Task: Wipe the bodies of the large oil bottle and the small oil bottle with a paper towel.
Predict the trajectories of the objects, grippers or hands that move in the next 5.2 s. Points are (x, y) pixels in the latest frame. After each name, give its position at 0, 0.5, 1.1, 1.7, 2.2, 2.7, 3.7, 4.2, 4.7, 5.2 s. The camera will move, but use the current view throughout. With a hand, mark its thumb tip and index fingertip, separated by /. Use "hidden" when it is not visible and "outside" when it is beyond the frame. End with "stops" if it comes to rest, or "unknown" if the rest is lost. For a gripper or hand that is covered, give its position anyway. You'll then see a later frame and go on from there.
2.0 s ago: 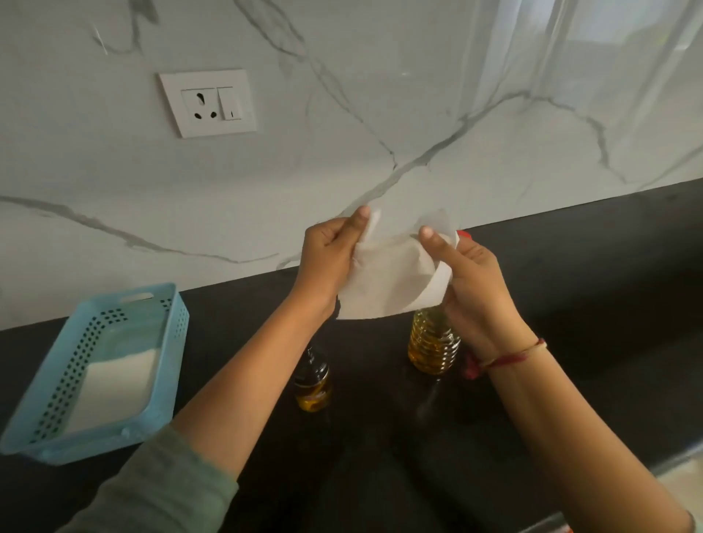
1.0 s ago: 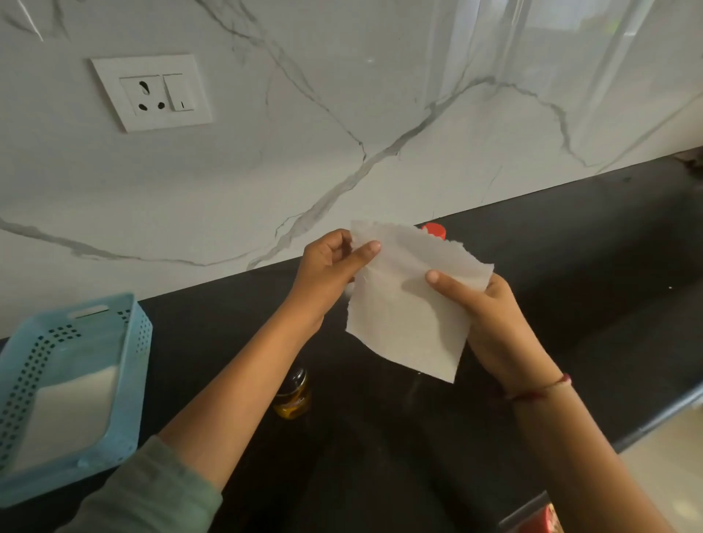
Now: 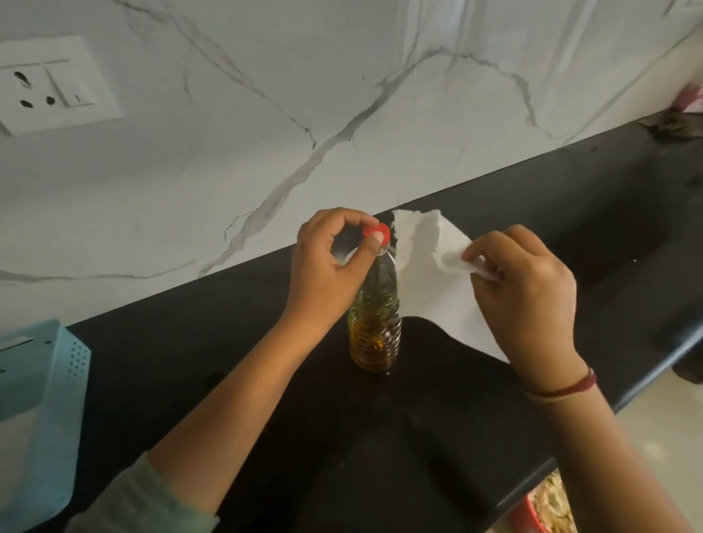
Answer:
white paper towel: (445, 280) (447, 240) (388, 226) (352, 224) (301, 242) (266, 247) (308, 250) (343, 254) (349, 278) (362, 272)
left hand: (379, 230)/(378, 225) (403, 260)/(375, 221) (402, 269)/(371, 240) (410, 282)/(369, 233) (360, 300)/(313, 253) (346, 303)/(291, 258) (369, 302)/(314, 257) (370, 303)/(316, 260) (366, 306)/(315, 259) (374, 306)/(291, 250)
right hand: (482, 255)/(475, 257) (445, 249)/(451, 245) (384, 237)/(382, 227) (379, 243)/(359, 227) (327, 257)/(303, 242) (298, 266)/(275, 253) (332, 259)/(311, 253) (347, 251)/(327, 249) (349, 309)/(317, 285) (395, 244)/(330, 252)

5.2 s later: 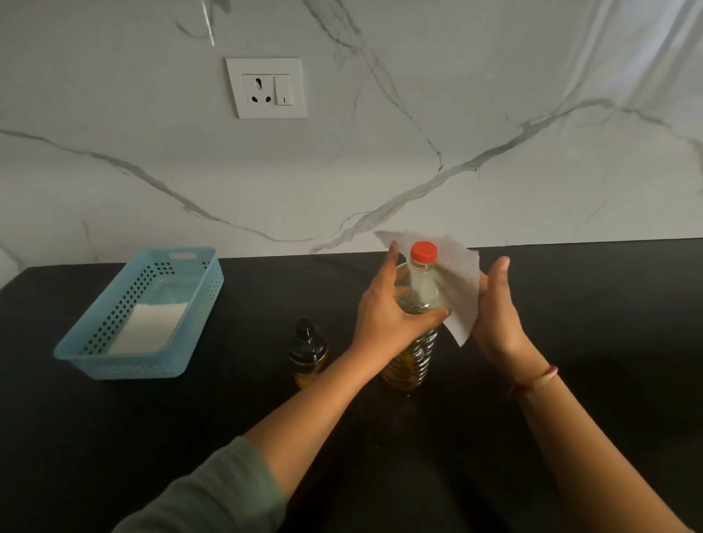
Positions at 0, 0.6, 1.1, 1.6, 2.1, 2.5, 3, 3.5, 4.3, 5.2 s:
white paper towel: (450, 277) (449, 267) (398, 254) (407, 243) (379, 251) (398, 275) (405, 283) (419, 287) (412, 285) (389, 282)
left hand: (451, 312)/(395, 243) (451, 310)/(388, 240) (442, 312)/(373, 234) (447, 310)/(407, 261) (449, 323)/(396, 260) (399, 286)/(405, 291) (417, 305)/(400, 267) (455, 336)/(420, 272) (473, 354)/(416, 272) (400, 310)/(389, 277)
right hand: (489, 257)/(427, 254) (444, 264)/(415, 274) (399, 298)/(397, 256) (406, 288)/(422, 229) (420, 263)/(414, 245) (418, 264)/(414, 241) (419, 264)/(417, 241) (416, 267)/(415, 241) (422, 265)/(418, 242) (423, 266)/(417, 239)

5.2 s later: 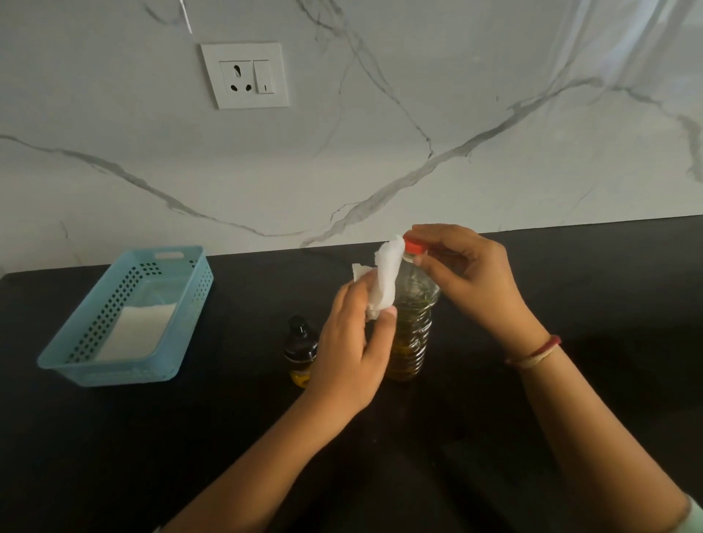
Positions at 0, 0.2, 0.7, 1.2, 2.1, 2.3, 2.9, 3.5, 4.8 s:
white paper towel: (382, 276) (388, 275) (457, 272) (414, 276) (424, 273) (437, 266) (442, 273) (453, 280) (447, 285)
left hand: (394, 304)/(382, 271) (393, 317)/(392, 272) (398, 225)/(403, 197) (435, 233)/(430, 234) (432, 236)/(432, 236) (430, 237)/(429, 233) (432, 237)/(431, 233) stops
right hand: (416, 258)/(409, 230) (424, 262)/(428, 229) (462, 277)/(478, 256) (405, 308)/(400, 284) (418, 309)/(417, 276) (444, 275)/(427, 265) (451, 285)/(436, 270) (449, 289)/(449, 271) (442, 294)/(436, 281)

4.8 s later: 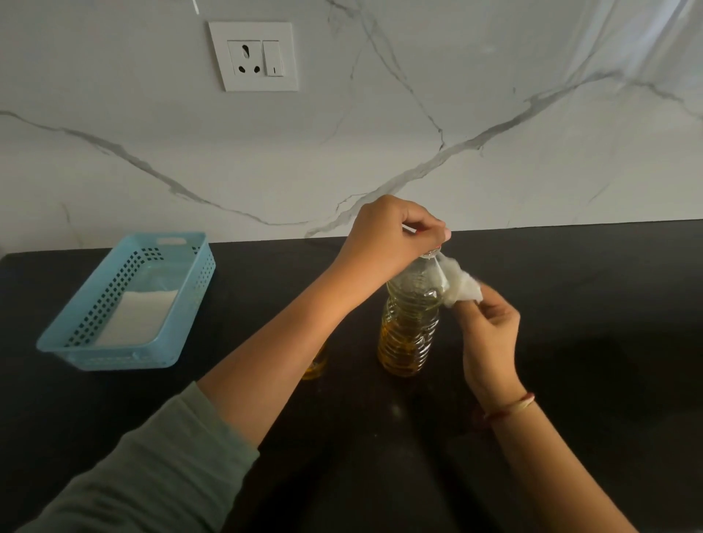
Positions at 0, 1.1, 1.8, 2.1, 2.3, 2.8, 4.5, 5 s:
white paper towel: (456, 281) (429, 279) (401, 287) (388, 291) (419, 273) (409, 319) hidden hidden
right hand: (451, 291)/(445, 277) (475, 245)/(413, 260) unknown

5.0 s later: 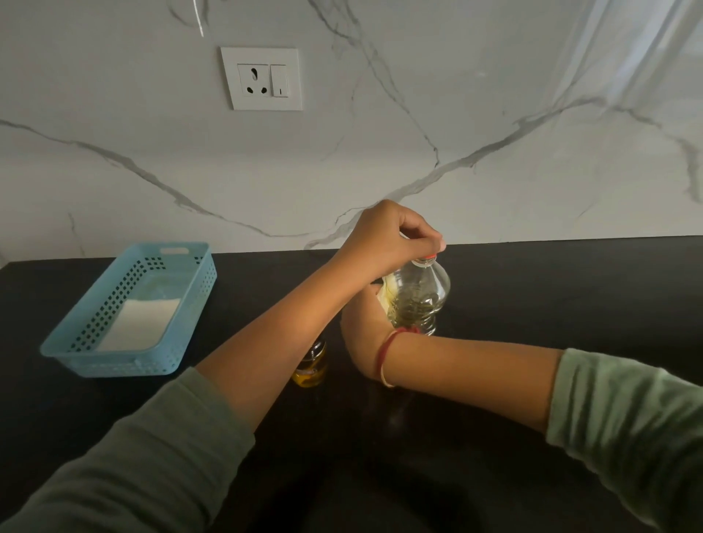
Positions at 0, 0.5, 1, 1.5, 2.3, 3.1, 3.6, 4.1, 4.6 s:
white paper towel: hidden (385, 313) (427, 328) (414, 291) (425, 298) (441, 314) (434, 321) (438, 323) (443, 297)

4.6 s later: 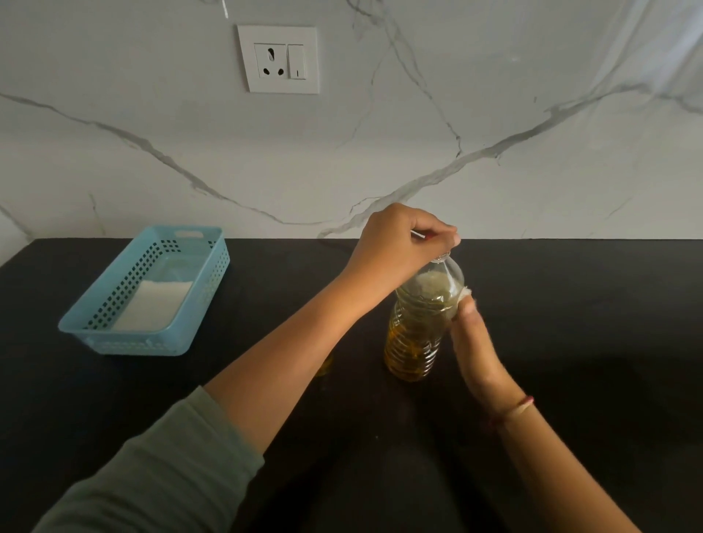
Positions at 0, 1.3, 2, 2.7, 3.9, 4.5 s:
white paper towel: (456, 295) (434, 362) (443, 325) (442, 341) (425, 320) (418, 307)
right hand: (456, 297)/(432, 271) (435, 348)/(429, 323) (433, 330)/(454, 303) (444, 326)/(429, 309) (455, 294)/(414, 296) (467, 266)/(410, 276)

